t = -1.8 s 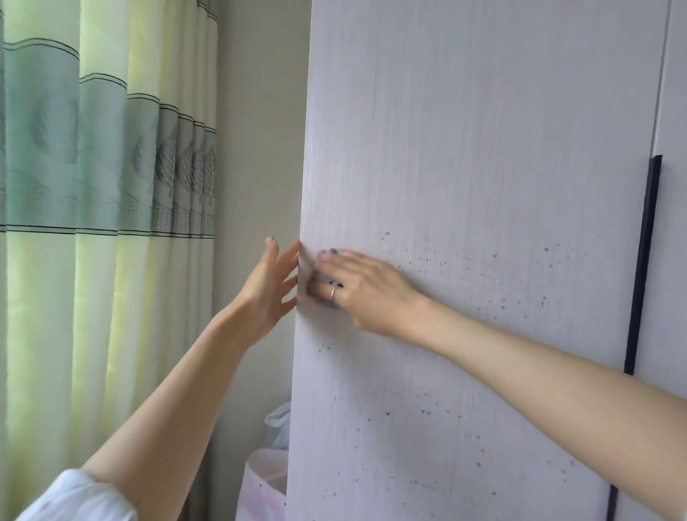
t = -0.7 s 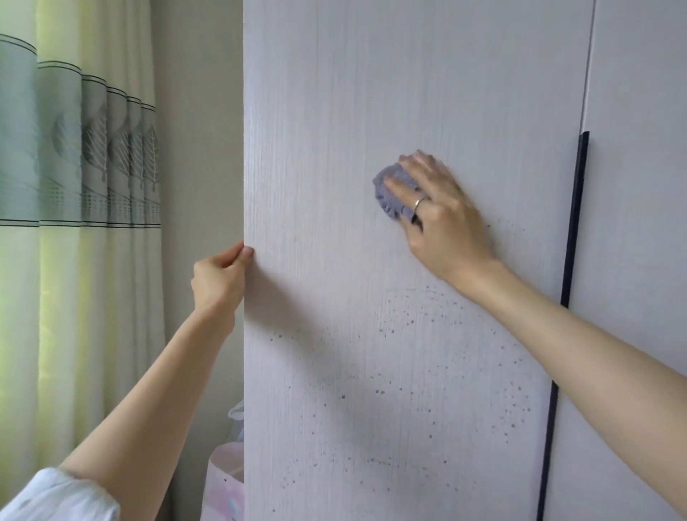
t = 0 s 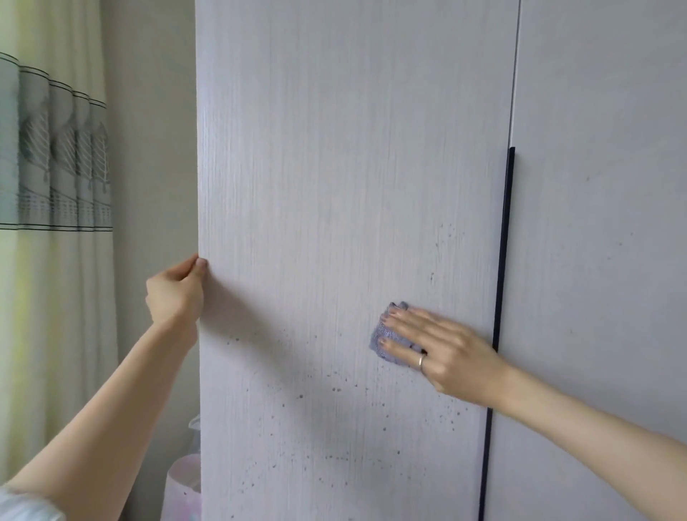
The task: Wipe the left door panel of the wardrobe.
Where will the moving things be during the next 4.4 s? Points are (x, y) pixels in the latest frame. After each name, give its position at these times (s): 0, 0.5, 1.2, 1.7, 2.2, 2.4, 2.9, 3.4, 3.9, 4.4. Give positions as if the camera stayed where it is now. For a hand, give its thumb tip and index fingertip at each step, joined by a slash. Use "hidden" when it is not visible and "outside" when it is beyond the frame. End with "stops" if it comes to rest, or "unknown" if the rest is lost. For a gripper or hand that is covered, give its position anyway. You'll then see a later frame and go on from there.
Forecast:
purple cleaning cloth: (393, 335) (428, 313) (462, 244) (450, 322) (419, 343) (393, 385) (346, 420) (306, 410) (276, 380) (238, 330)
left hand: (201, 258)/(195, 252) (199, 260)/(193, 254) (197, 264)/(191, 258) (198, 294)/(214, 303) (222, 328)/(202, 293) (214, 349)/(224, 315) (200, 370)/(212, 319) (199, 368)/(208, 327) (205, 364)/(200, 336) (185, 351)/(206, 334)
right hand: (407, 339)/(380, 326) (442, 319)/(419, 297) (468, 255)/(467, 229) (456, 327)/(448, 300) (432, 361)/(420, 320) (407, 383)/(391, 362) (349, 406)/(340, 402) (318, 400)/(305, 381) (290, 374)/(275, 352) (258, 328)/(242, 305)

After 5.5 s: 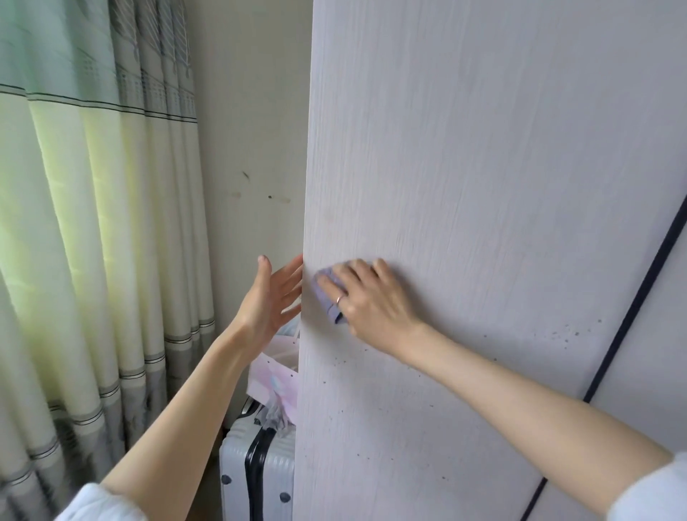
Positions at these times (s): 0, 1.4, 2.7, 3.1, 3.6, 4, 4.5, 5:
purple cleaning cloth: (332, 292) (435, 364) (531, 343) (600, 262) (527, 424) (505, 479) (475, 459) (455, 441)
left hand: (264, 254)/(307, 253) (293, 278)/(296, 261) (304, 288)/(296, 268) (304, 292)/(295, 269) (299, 312)/(295, 287) (299, 325)/(293, 301) (299, 329)/(291, 305) (304, 335)/(296, 311)
right hand: (343, 296)/(330, 273) (462, 347)/(429, 337) (550, 348)/(537, 318) (629, 288)/(617, 257) (548, 441)/(536, 413) (532, 495)/(508, 469) (495, 464)/(468, 437) (462, 447)/(445, 416)

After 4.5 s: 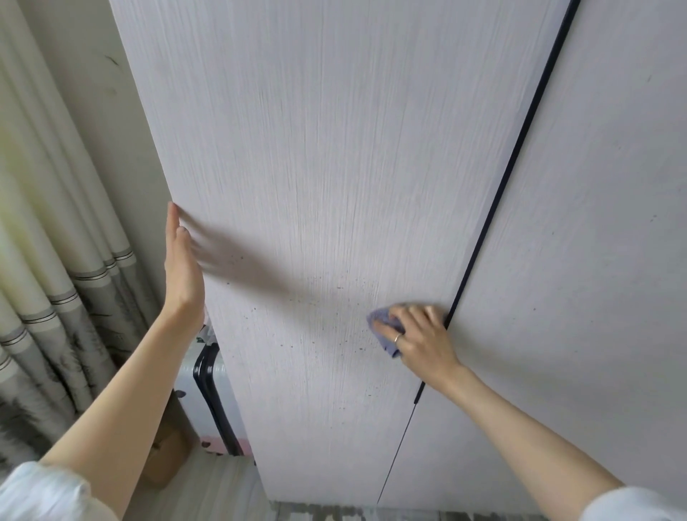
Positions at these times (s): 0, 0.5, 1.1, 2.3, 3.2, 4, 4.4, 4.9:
purple cleaning cloth: (385, 328) (365, 316) (336, 328) (257, 246) (216, 259) (223, 317) (239, 360) (251, 358)
left hand: (179, 228)/(168, 203) (184, 232)/(176, 209) (181, 234)/(174, 210) (179, 243)/(177, 218) (148, 241)/(187, 224) (163, 292)/(204, 284) (182, 296)/(206, 280) (184, 312)/(204, 294)
right hand: (403, 329)/(378, 310) (374, 320)/(353, 295) (342, 323)/(325, 314) (274, 253)/(247, 222) (226, 256)/(213, 229) (227, 310)/(220, 296) (247, 373)/(242, 347) (255, 365)/(253, 339)

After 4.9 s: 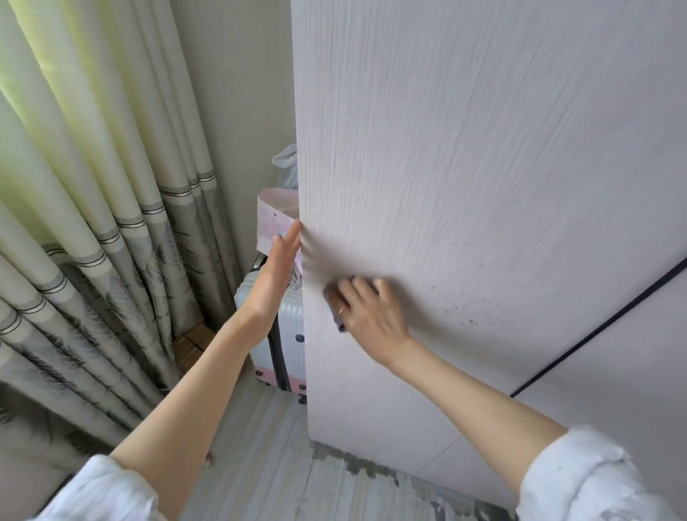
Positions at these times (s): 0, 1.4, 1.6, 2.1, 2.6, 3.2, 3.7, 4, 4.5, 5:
purple cleaning cloth: (336, 304) (382, 332) (399, 307) (431, 291) (456, 297) (538, 290) (576, 294) (484, 368) (472, 389) (438, 384)
left hand: (279, 234)/(299, 218) (304, 276)/(305, 246) (302, 275)/(302, 245) (306, 282)/(297, 251) (307, 288)/(297, 256) (314, 289)/(299, 259) (313, 294)/(299, 265) (312, 301)/(300, 271) (309, 302)/(299, 273) (307, 311)/(300, 284)
right hand: (339, 312)/(341, 283) (393, 339)/(385, 326) (417, 320)/(407, 298) (444, 300)/(434, 286) (481, 316)/(461, 296) (557, 314)/(548, 287) (595, 324)/(593, 295) (501, 383)/(485, 365) (484, 395)/(469, 384) (454, 391)/(433, 380)

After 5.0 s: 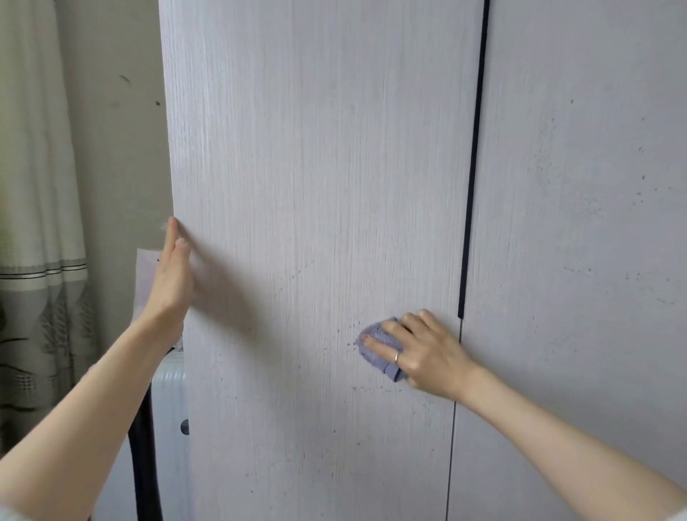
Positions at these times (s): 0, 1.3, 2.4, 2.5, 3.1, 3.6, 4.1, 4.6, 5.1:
purple cleaning cloth: (380, 347) (297, 272) (221, 379) (218, 346) (191, 331) (218, 363) (264, 329) (274, 300) (330, 328)
left hand: (181, 240)/(172, 215) (171, 252)/(173, 230) (186, 267)/(185, 252) (186, 267)/(187, 254) (186, 274)/(189, 253) (188, 292)/(191, 273) (188, 309)/(189, 287) (188, 320)/(192, 302) (187, 329)/(190, 317)
right hand: (404, 361)/(369, 328) (305, 293)/(291, 256) (225, 370)/(226, 366) (224, 342)/(220, 333) (204, 320)/(199, 313) (231, 357)/(221, 345) (281, 337)/(262, 309) (298, 315)/(274, 281) (347, 342)/(326, 309)

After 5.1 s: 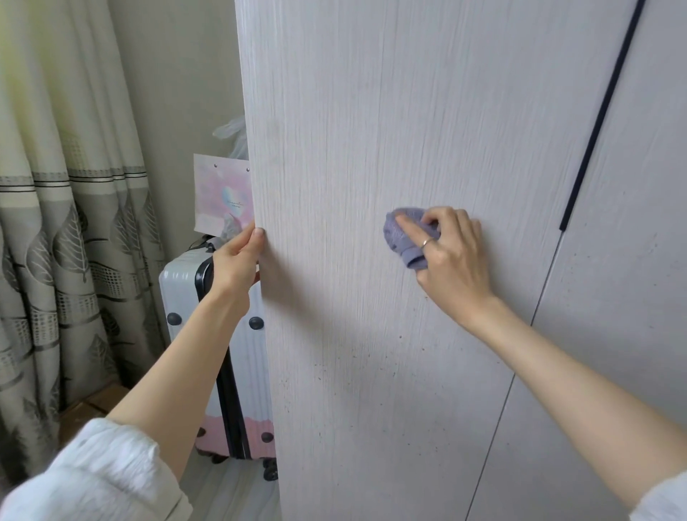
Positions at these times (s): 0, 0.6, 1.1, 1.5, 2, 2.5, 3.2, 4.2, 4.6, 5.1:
purple cleaning cloth: (407, 235) (452, 242) (482, 221) (513, 291) (505, 347) (481, 355) (427, 361) (367, 386) (354, 343) (320, 351)
left hand: (259, 228)/(259, 218) (260, 237)/(258, 226) (261, 241)/(255, 230) (260, 245)/(255, 233) (257, 256)/(256, 243) (261, 273)/(255, 266) (260, 279)/(255, 273) (261, 280)/(257, 273) (262, 281)/(261, 271) (264, 286)/(264, 275)
right hand: (425, 251)/(405, 214) (461, 261)/(449, 223) (500, 242)/(487, 203) (532, 313)/(516, 275) (521, 373)/(505, 336) (494, 381)/(480, 342) (433, 378)/(420, 341) (376, 397)/(357, 370) (361, 352)/(346, 321) (324, 360)/(312, 331)

